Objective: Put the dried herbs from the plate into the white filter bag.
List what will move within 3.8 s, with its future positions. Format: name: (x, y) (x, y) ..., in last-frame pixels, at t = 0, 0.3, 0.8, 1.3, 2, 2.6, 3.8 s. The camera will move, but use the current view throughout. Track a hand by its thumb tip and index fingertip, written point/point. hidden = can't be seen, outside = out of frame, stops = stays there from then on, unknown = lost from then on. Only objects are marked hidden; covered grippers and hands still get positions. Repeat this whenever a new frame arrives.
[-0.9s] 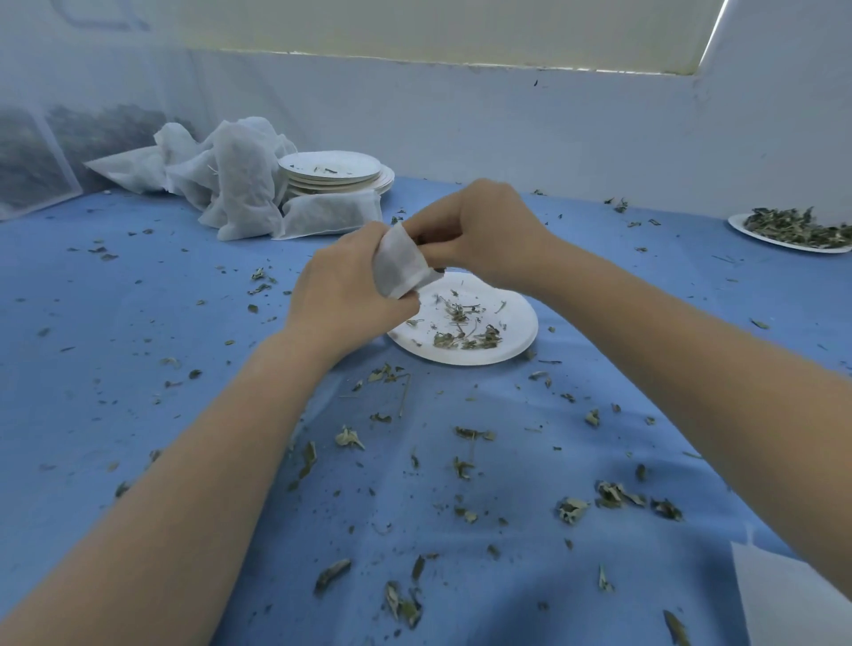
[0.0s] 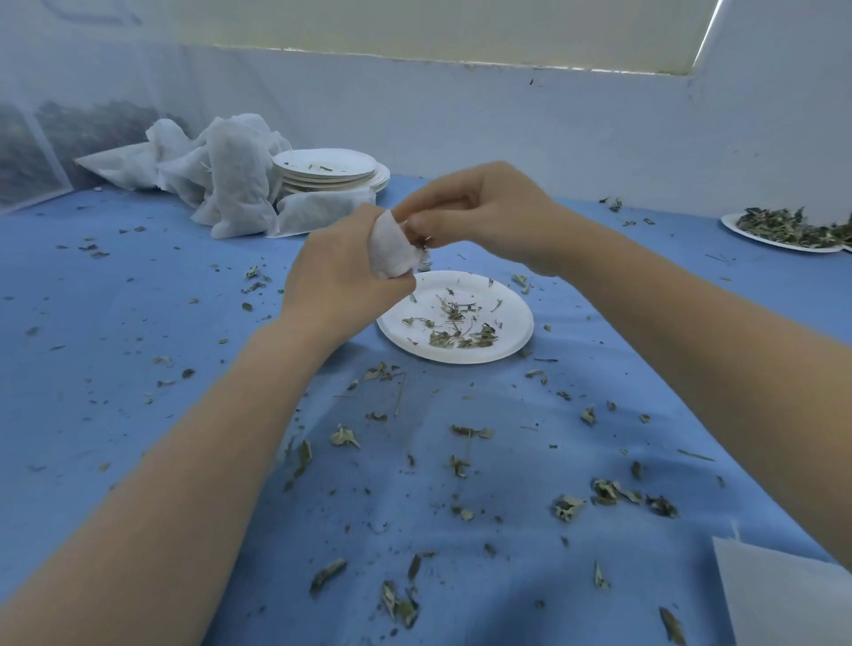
left hand: (410, 265)/(392, 232) (389, 274)/(374, 233) (391, 271)/(372, 237) (391, 274)/(373, 233) (392, 274)/(372, 232) (395, 275)/(373, 238) (418, 283)/(395, 244)
right hand: (418, 223)/(398, 223) (457, 269)/(413, 274) (453, 283)/(402, 294) (472, 302)/(439, 306) (471, 287)/(434, 289) (433, 333)/(417, 310) (399, 258)/(394, 259)

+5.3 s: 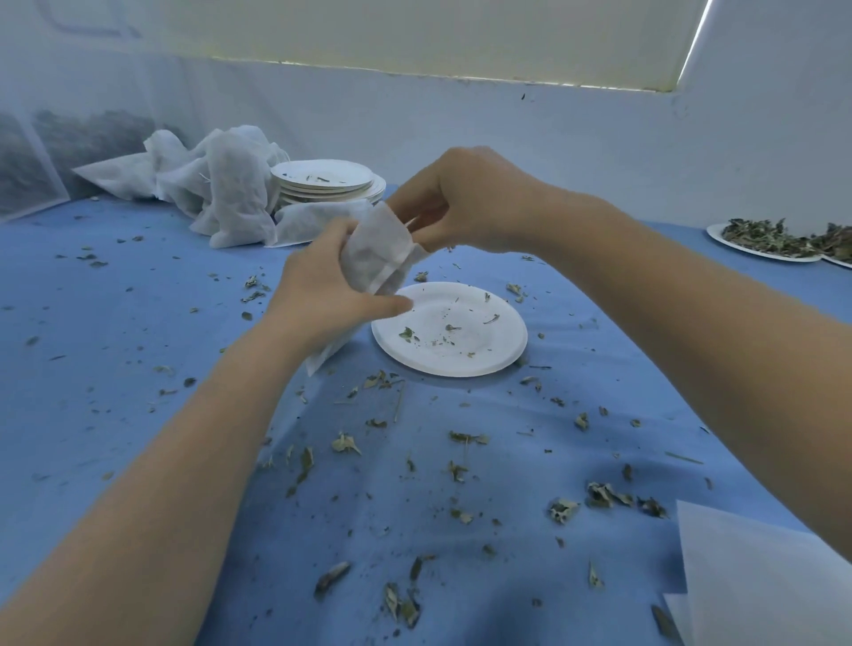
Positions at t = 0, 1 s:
white filter bag: (375, 258) (269, 188)
white paper plate: (450, 328) (377, 208)
left hand: (412, 295)/(375, 242) (301, 207)/(256, 198)
right hand: (407, 245)/(371, 231) (334, 257)/(414, 209)

